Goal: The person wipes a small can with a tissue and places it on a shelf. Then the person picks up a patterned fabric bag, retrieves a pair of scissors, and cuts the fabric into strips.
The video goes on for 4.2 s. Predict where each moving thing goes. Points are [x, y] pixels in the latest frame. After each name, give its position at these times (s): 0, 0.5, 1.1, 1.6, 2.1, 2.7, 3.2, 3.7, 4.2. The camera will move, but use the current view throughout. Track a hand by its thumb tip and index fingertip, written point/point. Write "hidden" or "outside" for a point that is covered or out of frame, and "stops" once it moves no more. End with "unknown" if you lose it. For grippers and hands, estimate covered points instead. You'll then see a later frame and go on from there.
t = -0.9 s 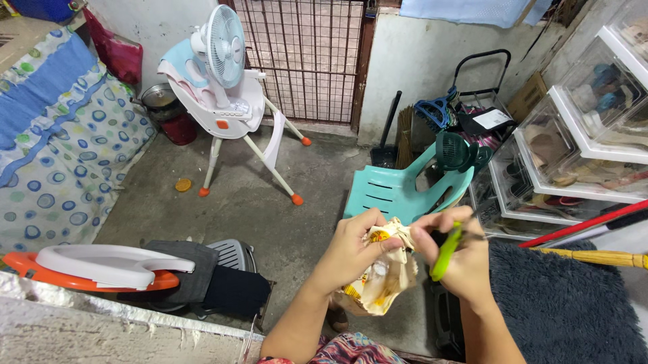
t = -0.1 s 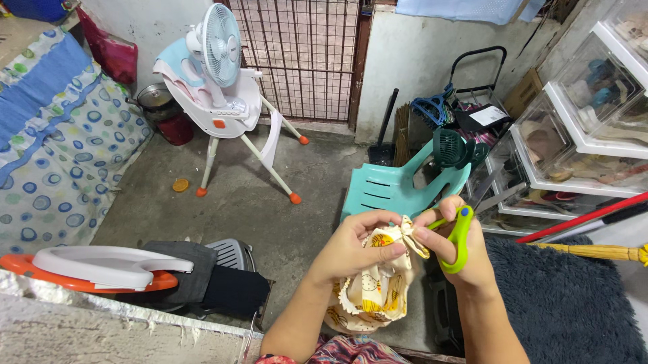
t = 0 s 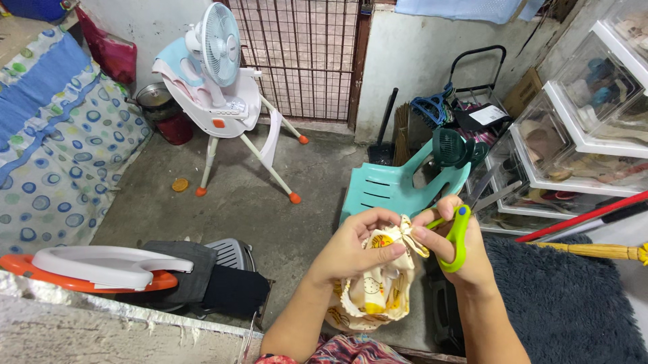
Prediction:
cream fabric bag with yellow pattern: [377, 280] [377, 277] [383, 251] [378, 240] [389, 251] [363, 281] [280, 345] outside outside
green-handled scissors: [461, 221] [456, 229] [451, 229] [452, 204] [450, 204] [429, 214] [349, 257] [208, 266] [171, 208]
left hand: [400, 251]/[402, 228] [399, 241]/[400, 225] [393, 220]/[395, 198] [386, 211]/[384, 193] [408, 226]/[401, 199] [388, 250]/[378, 218] [301, 304]/[290, 265] [150, 355]/[121, 321] [89, 343]/[53, 323]
right hand: [418, 232]/[443, 216] [421, 238]/[436, 215] [426, 234]/[436, 214] [436, 215]/[441, 193] [436, 216]/[442, 195] [418, 231]/[421, 202] [343, 278]/[337, 248] [227, 262]/[179, 261] [174, 202]/[147, 188]

